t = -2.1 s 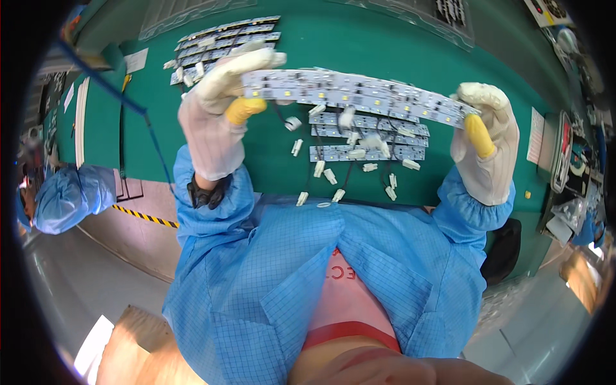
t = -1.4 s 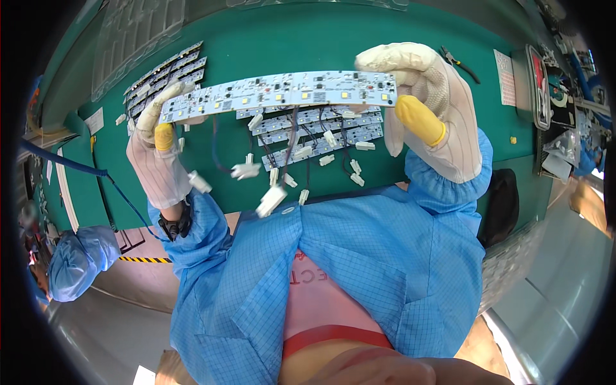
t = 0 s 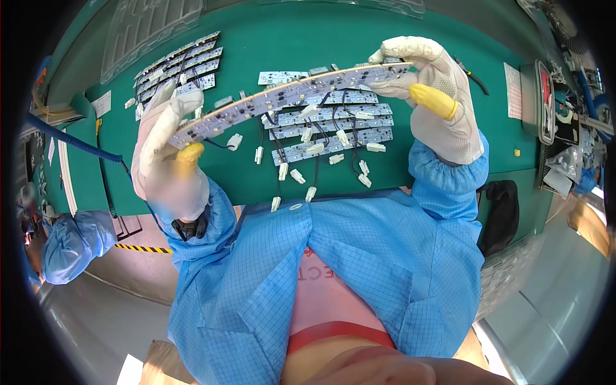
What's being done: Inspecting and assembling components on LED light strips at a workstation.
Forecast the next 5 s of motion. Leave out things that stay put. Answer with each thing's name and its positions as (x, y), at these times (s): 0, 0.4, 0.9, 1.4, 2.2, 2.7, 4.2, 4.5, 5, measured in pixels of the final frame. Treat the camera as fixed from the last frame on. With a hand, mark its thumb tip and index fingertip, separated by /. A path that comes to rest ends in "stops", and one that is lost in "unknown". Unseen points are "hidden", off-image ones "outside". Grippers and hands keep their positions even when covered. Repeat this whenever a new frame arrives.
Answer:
white LED strip with wired connectors: (287, 94) (293, 99) (292, 99) (286, 83) (293, 94) (295, 96) (292, 81) (282, 74) (289, 74)
left hand: (201, 149)/(174, 103) (204, 158)/(181, 112) (206, 164)/(181, 114) (191, 144)/(168, 93) (207, 162)/(179, 106) (209, 164)/(182, 108) (205, 143)/(197, 76) (194, 112)/(190, 68) (194, 119)/(201, 77)
right hand: (419, 84)/(393, 45) (409, 71)/(386, 50) (402, 74)/(378, 46) (401, 78)/(381, 46) (407, 81)/(380, 45) (393, 69)/(381, 45) (424, 77)/(399, 39) (417, 76)/(393, 43) (396, 58)/(380, 44)

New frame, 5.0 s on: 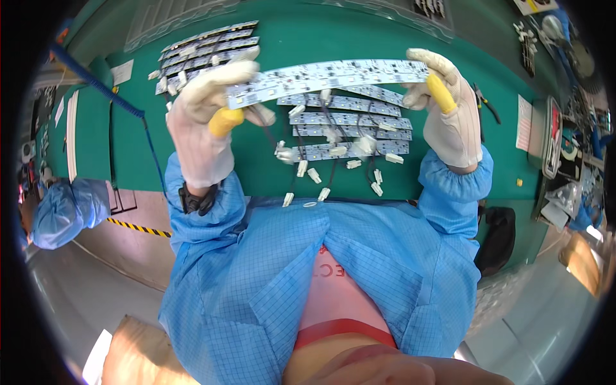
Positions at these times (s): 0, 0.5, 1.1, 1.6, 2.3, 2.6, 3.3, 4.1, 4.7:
white LED strip with wired connectors: (329, 75) (335, 81) (281, 52) (214, 26) hidden hidden hidden hidden hidden
bunch of wired LED strips: (208, 53) (208, 53) (208, 53) (208, 53) (191, 76) (191, 73) outside outside outside
left hand: (234, 100)/(241, 61) (227, 79)/(232, 65) (194, 40)/(205, 27) (190, 55)/(186, 17) (205, 101)/(237, 64) (206, 104)/(237, 71) outside outside outside
right hand: (427, 78)/(413, 63) (416, 111)/(414, 98) (414, 92)/(404, 61) (417, 69)/(401, 56) (422, 72)/(410, 66) (427, 76)/(411, 70) (415, 64)/(408, 62) (406, 70)/(401, 67) (405, 73)/(403, 67)

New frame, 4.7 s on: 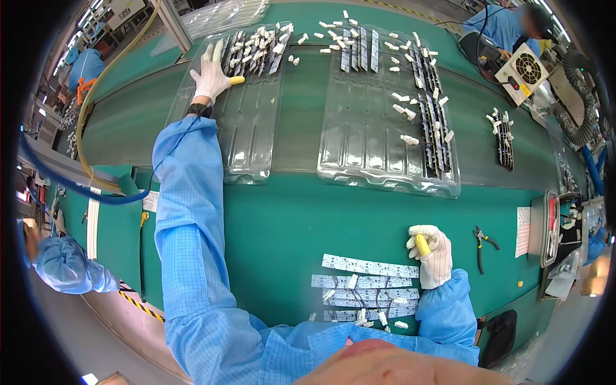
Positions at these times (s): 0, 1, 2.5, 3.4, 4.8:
bunch of wired LED strips: (503, 141) (501, 138) (371, 229) stops
left hand: (237, 77)/(218, 43) (227, 81)/(232, 62) (343, 288)/(355, 264) (318, 287)/(330, 226) (216, 314)/(183, 238)
right hand: (415, 239)/(413, 232) (485, 150)/(515, 143) (557, 272)/(577, 211) unknown

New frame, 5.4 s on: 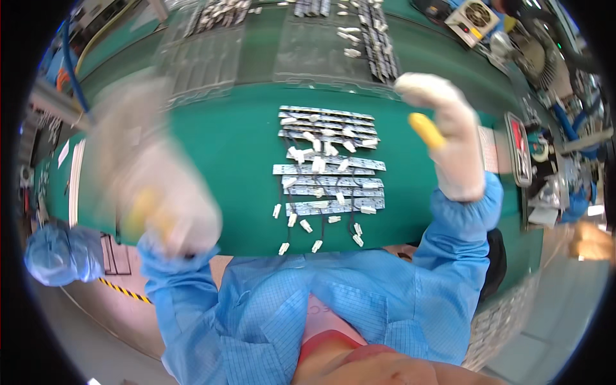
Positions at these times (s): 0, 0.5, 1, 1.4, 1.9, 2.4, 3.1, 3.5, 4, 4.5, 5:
white LED strip with wired connectors: hidden (336, 85) (321, 124) (320, 127) (318, 129) (317, 131) (321, 129) (330, 127) (317, 130) (313, 121) (323, 123)
left hand: (162, 194)/(129, 108) (278, 132)/(260, 93) (279, 140)/(283, 113) (280, 157)/(275, 123) (278, 163)/(274, 124) (276, 162)/(273, 124) (255, 145)/(254, 112) (258, 129)/(254, 105) (266, 164)/(267, 116) (256, 135)/(253, 105) (248, 122)/(246, 102)
right hand: (411, 115)/(407, 86) (384, 103)/(378, 96) (387, 120)/(380, 104) (401, 121)/(395, 105) (401, 122)/(401, 104) (411, 131)/(404, 113) (401, 135)/(397, 118) (406, 139)/(391, 115) (398, 131)/(394, 109) (396, 132)/(395, 112) (395, 136)/(390, 112)

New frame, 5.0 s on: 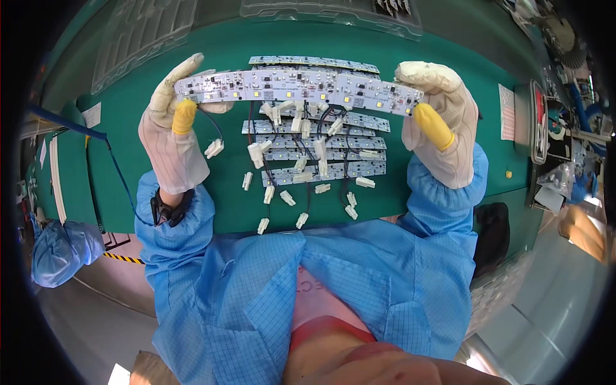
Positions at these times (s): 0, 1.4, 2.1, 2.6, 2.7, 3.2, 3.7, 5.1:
white LED strip with wired connectors: (300, 86) (292, 123) (291, 87) (303, 85) (301, 85) (165, 96) (140, 124) (140, 124)
white LED strip with wired connectors: hidden hidden hidden hidden hidden (318, 60) (321, 94) (313, 86)
left hand: (189, 96)/(196, 59) (222, 106)/(232, 96) (215, 102)/(228, 80) (185, 96)/(211, 71) (187, 107)/(217, 76) (119, 112)/(125, 102) (154, 126)/(248, 48) (216, 99)/(223, 60)
right hand: (414, 109)/(407, 67) (432, 74)/(387, 67) (417, 90)/(387, 70) (433, 78)/(383, 88) (419, 72)/(378, 84) (384, 65)/(383, 46) (431, 77)/(427, 63) (415, 111)/(400, 75)

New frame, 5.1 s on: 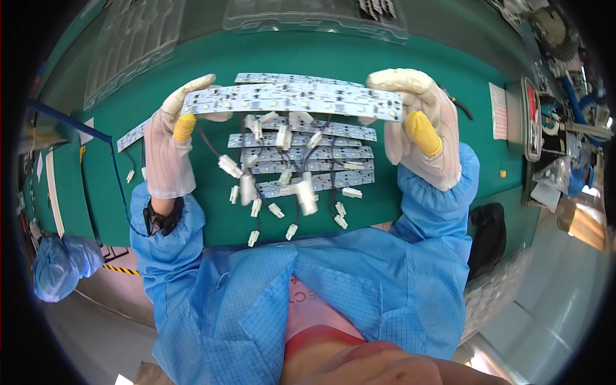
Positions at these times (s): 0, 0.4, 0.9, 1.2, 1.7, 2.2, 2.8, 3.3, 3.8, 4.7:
white LED strip with wired connectors: (291, 97) (278, 98) (253, 99) (257, 106) (261, 93) (282, 101) (245, 98) (137, 121) stops
white LED strip with wired connectors: hidden hidden hidden hidden hidden hidden hidden (305, 76) (284, 94) (283, 102)
left hand: (195, 117)/(204, 75) (196, 131)/(196, 81) (185, 117)/(195, 76) (193, 140)/(199, 85) (186, 109)/(188, 74) (194, 111)/(200, 93) (183, 116)/(203, 80) (122, 131)/(119, 116) (177, 206)/(218, 66) (207, 140)/(206, 88)
right hand: (395, 116)/(379, 80) (394, 97)/(384, 68) (383, 104)/(378, 70) (386, 93)/(381, 71) (383, 91)/(372, 62) (411, 95)/(376, 91) (378, 90)/(367, 59) (368, 88)/(362, 70) (426, 99)/(411, 62) (405, 92)/(389, 72)

